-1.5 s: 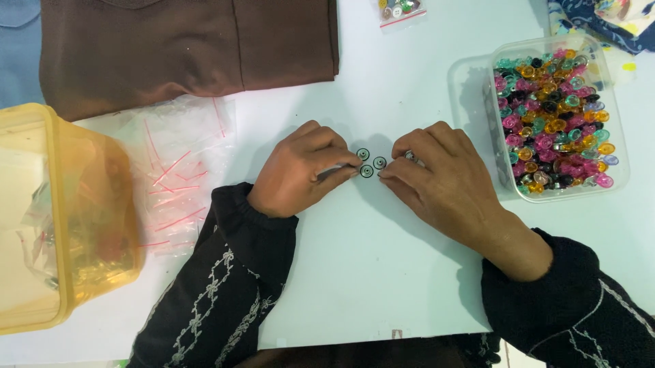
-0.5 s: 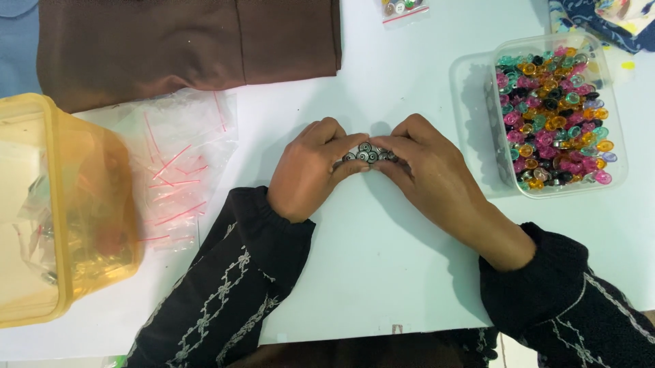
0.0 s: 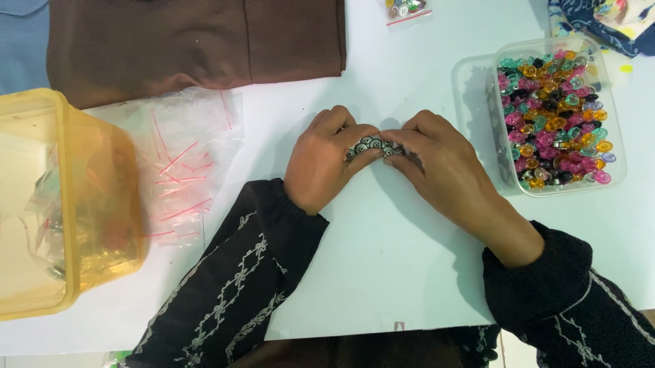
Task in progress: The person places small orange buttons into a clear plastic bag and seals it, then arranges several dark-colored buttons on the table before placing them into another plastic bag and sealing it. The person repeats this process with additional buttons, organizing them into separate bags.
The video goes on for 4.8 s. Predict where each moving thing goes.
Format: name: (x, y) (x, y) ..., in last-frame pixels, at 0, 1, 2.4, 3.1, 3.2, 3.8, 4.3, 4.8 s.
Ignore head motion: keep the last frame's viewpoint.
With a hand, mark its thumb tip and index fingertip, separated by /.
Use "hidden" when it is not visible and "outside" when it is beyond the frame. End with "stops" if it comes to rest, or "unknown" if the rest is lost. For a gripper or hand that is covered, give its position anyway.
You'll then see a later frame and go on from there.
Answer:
dark-rimmed button: hidden (349, 136) (364, 133) (363, 135) (364, 135) stops
dark-rimmed button: (366, 141) (373, 133) (373, 133) (373, 133) (373, 133) (373, 133) (377, 132) (378, 131)
left hand: (379, 149)/(375, 134) (357, 140)/(360, 122) (377, 155)/(372, 119) (370, 149)/(362, 121) (368, 147)/(361, 127) (363, 143)/(367, 132) (381, 154)/(382, 123) (377, 145)/(376, 121)
right hand: (389, 158)/(383, 131) (400, 149)/(397, 128) (395, 145)/(392, 125) (402, 138)/(396, 125) (404, 137)/(398, 126) (402, 138)/(393, 128) (395, 141)/(388, 124) (394, 140)/(390, 124)

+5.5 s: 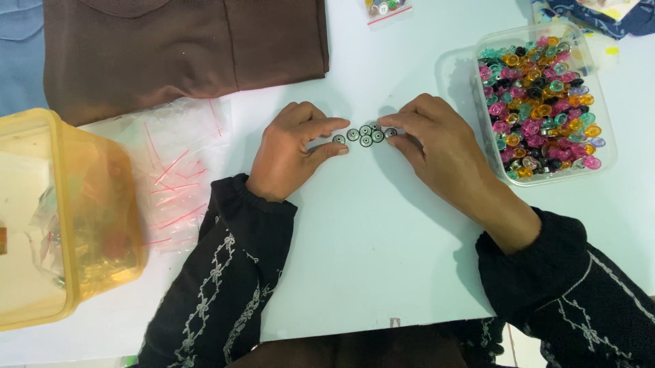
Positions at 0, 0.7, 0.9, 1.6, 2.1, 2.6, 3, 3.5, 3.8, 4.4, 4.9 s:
left hand: (344, 146)/(347, 124) (365, 145)/(363, 135) (366, 144)/(364, 124) (362, 145)/(367, 130) (355, 145)/(350, 123) (354, 145)/(356, 135) (352, 142)/(350, 128) (362, 161)/(362, 114) (351, 151)/(350, 117) (343, 141)/(343, 134) (340, 136)/(342, 130)
right hand: (394, 133)/(386, 123) (383, 135)/(379, 124) (390, 138)/(384, 120) (392, 136)/(382, 130) (396, 138)/(389, 123) (397, 136)/(391, 125) (400, 132)/(395, 125) (391, 147)/(386, 119) (397, 140)/(387, 120) (399, 130)/(396, 125) (399, 126)/(397, 123)

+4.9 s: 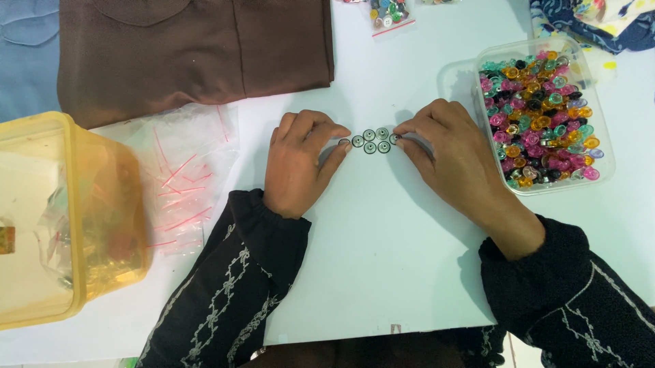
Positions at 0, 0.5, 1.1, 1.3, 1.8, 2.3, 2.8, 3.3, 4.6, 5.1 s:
left hand: (345, 142)/(347, 137) (342, 143)/(343, 139) (395, 153)/(386, 128) (394, 149)/(386, 131) (370, 152)/(367, 125) (369, 150)/(367, 129) (368, 150)/(368, 133) (351, 144)/(357, 126) (343, 139)/(345, 131) (340, 138)/(345, 130)
right hand: (402, 133)/(400, 131) (404, 133)/(401, 132) (404, 136)/(403, 129) (402, 137)/(400, 131) (401, 137)/(399, 131) (393, 145)/(388, 141) (388, 150)/(383, 143) (396, 145)/(393, 134) (403, 142)/(397, 129) (403, 137)/(399, 129)

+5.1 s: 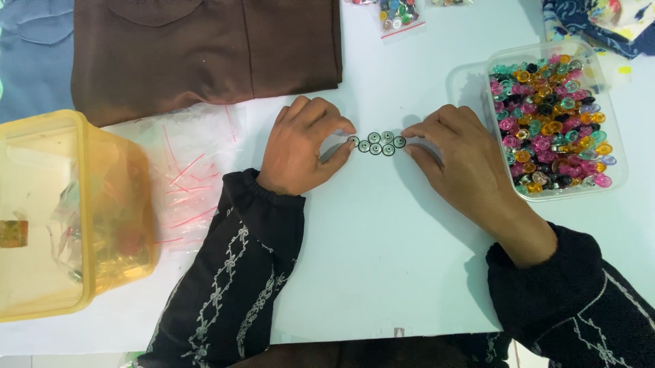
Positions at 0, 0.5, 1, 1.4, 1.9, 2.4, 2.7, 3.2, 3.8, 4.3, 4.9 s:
small clear zip bag: hidden hidden hidden hidden (151, 252) (237, 201) (337, 159) (348, 169) (339, 180) stops
left hand: (347, 140)/(352, 132) (348, 160)/(341, 121) (348, 212)/(326, 171) (214, 256)/(170, 235) (185, 268)/(98, 253) (210, 247)/(228, 218) (320, 170)/(335, 161) (354, 170)/(357, 165) (345, 173)/(345, 173) (360, 181)/(352, 145) (360, 182)/(355, 137)
right hand: (410, 140)/(406, 132) (412, 148)/(404, 128) (401, 162)/(400, 125) (240, 218)/(212, 207) (156, 230)/(155, 235) (262, 194)/(262, 190) (357, 178)/(358, 174) (374, 178)/(379, 143) (359, 188)/(358, 186) (362, 181)/(354, 177) (361, 180)/(350, 169)

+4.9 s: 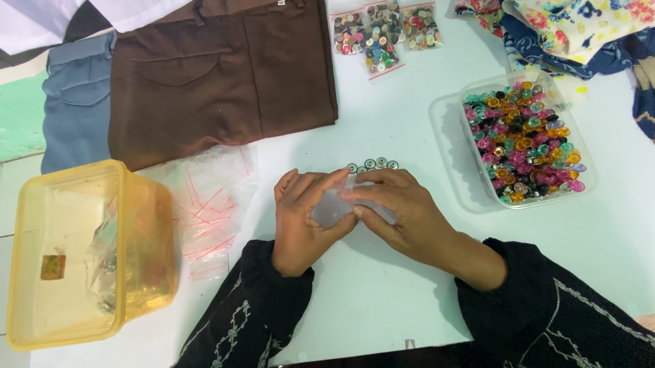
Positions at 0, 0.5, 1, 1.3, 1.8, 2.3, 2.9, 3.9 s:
small clear zip bag: (336, 205) (328, 206) (317, 183) (327, 186) (330, 189) (322, 204) (320, 187) (330, 194)
left hand: (358, 209)/(349, 170) (349, 198)/(344, 172) (334, 187)/(318, 155) (347, 196)/(332, 161) (351, 200)/(337, 164) (355, 204)/(343, 176) (339, 193)/(322, 157) (354, 204)/(340, 168)
right hand: (357, 207)/(347, 198) (343, 228)/(330, 197) (374, 186)/(349, 171) (379, 189)/(365, 182) (376, 169)/(367, 169) (345, 198)/(314, 200) (373, 194)/(353, 177) (382, 176)/(374, 172)

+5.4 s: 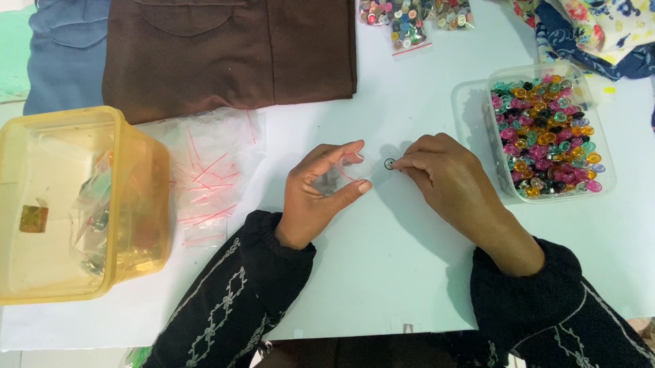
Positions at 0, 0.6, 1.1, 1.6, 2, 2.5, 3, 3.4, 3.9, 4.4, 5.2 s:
small clear zip bag: (343, 176) (358, 181) (347, 177) (356, 188) (356, 182) (355, 187) (360, 190) (362, 191) (363, 193) (373, 172) (370, 172)
left hand: (369, 183)/(358, 144) (382, 198)/(374, 156) (371, 188)/(362, 147) (384, 199)/(377, 156) (360, 179)/(371, 146) (362, 174)/(361, 158) (367, 177)/(366, 169) (368, 180)/(366, 173) (367, 180)/(365, 175) (358, 168)/(358, 163) (352, 166)/(351, 162)
right hand: (403, 164)/(399, 165) (388, 172)/(380, 166) (393, 165)/(385, 164) (380, 183)/(370, 176) (373, 183)/(362, 162) (364, 194)/(366, 191) (374, 178)/(375, 177) (374, 178)/(375, 176) (373, 181)/(375, 183) (389, 163)/(391, 166) (390, 161)/(391, 163)

